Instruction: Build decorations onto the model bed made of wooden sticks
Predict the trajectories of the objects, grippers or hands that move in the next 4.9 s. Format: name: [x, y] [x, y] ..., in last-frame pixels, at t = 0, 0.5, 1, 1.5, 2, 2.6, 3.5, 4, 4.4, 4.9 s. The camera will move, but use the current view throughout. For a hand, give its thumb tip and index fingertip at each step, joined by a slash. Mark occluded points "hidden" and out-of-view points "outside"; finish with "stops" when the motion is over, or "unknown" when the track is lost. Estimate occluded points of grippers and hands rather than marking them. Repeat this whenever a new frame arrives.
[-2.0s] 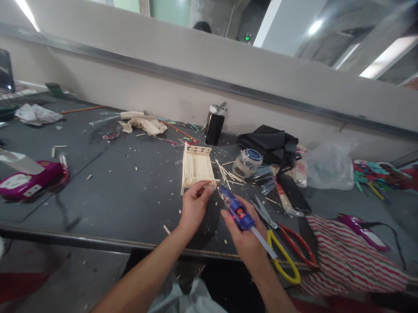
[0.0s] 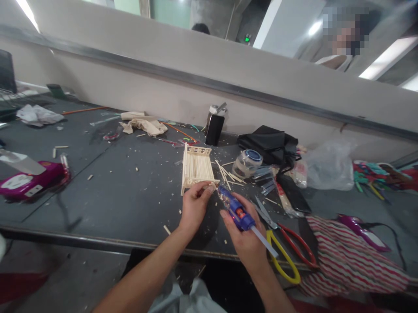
blue hot glue gun: [237, 210] [239, 217] [235, 214] [235, 214] [247, 219] [238, 220] stops
right hand: [225, 211]/[233, 196] [227, 215]/[233, 201] [224, 213]/[230, 200] [223, 215]/[230, 200] [248, 225]/[254, 197] [219, 192]/[219, 178] [213, 185]/[210, 180] [211, 184]/[209, 181] [211, 184]/[209, 181] [213, 186]/[213, 176]

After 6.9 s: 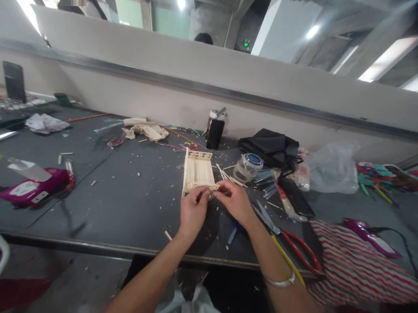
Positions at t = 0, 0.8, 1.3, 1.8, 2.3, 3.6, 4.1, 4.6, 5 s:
small wooden flower ornament: hidden hidden hidden hidden hidden hidden hidden [207, 206] [216, 216]
left hand: [209, 191]/[213, 189] [208, 191]/[213, 188] [208, 191]/[213, 188] [207, 195]/[208, 188] [206, 194]/[208, 189] [204, 188]/[206, 184] [260, 270]/[251, 215] [193, 190]/[209, 181] [199, 221]/[213, 190]
right hand: [214, 192]/[213, 190] [211, 189]/[211, 186] [211, 188]/[210, 186] [213, 194]/[212, 184] [216, 193]/[214, 186] [220, 191]/[219, 185] [238, 212]/[223, 222] [215, 213]/[211, 207] [212, 220]/[214, 213]

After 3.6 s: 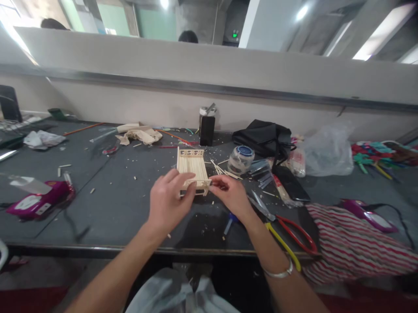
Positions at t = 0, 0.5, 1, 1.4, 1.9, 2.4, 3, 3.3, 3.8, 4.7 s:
blue hot glue gun: [234, 217] [234, 217] [234, 217] [234, 217] [234, 217] [244, 217] [265, 219] [235, 213] [227, 210] [225, 209]
small wooden flower ornament: hidden hidden [196, 202] [204, 210] [203, 224] stops
left hand: [192, 185]/[195, 181] [246, 255]/[237, 205] [182, 187]/[198, 178] [184, 215]/[201, 186] [181, 202]/[184, 195] [198, 181]/[210, 179] [198, 183]/[209, 181] [197, 182]/[210, 180] [197, 182]/[210, 180] [197, 182]/[207, 184]
right hand: [212, 187]/[210, 181] [227, 205]/[215, 215] [205, 207]/[203, 202] [202, 214]/[205, 207] [204, 226]/[199, 219] [246, 229]/[250, 211] [251, 230]/[246, 233] [228, 220]/[227, 213] [221, 219]/[222, 210] [221, 218]/[222, 210]

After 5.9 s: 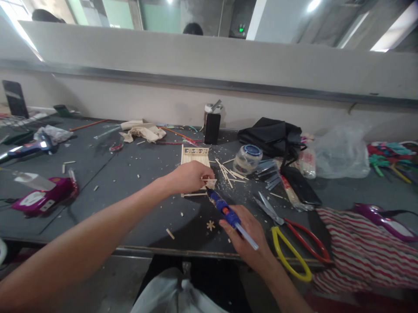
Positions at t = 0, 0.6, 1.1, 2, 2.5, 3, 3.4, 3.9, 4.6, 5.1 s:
blue hot glue gun: [225, 210] [230, 213] [251, 220] [242, 224] stops
left hand: [202, 181]/[212, 184] [201, 183]/[212, 182] [203, 183]/[206, 186] [204, 197]/[207, 189] [204, 189]/[208, 184] stops
right hand: [222, 219]/[223, 213] [229, 224]/[228, 215] [251, 224]/[254, 214] [212, 190]/[212, 182] [210, 189]/[209, 183] [211, 188]/[209, 184] [210, 188]/[209, 180] [210, 184]/[208, 181] stops

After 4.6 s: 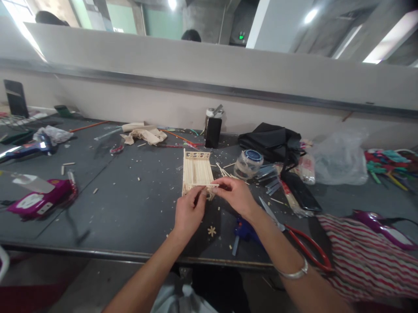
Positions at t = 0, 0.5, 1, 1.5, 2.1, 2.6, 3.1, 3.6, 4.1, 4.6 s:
left hand: [204, 192]/[209, 188] [206, 193]/[210, 190] [207, 193]/[211, 189] [209, 195]/[209, 189] [201, 214]/[205, 216] [218, 284]/outside [200, 240]/[207, 239] [204, 198]/[205, 187] [201, 201]/[204, 192] [199, 191]/[202, 183]
right hand: [212, 189]/[210, 186] [211, 189]/[210, 185] [211, 188]/[210, 186] [211, 189]/[210, 186] [230, 198]/[226, 192] [227, 301]/[226, 312] [262, 283]/[250, 272] [222, 198]/[220, 185] [213, 194]/[212, 183] [211, 190]/[210, 187]

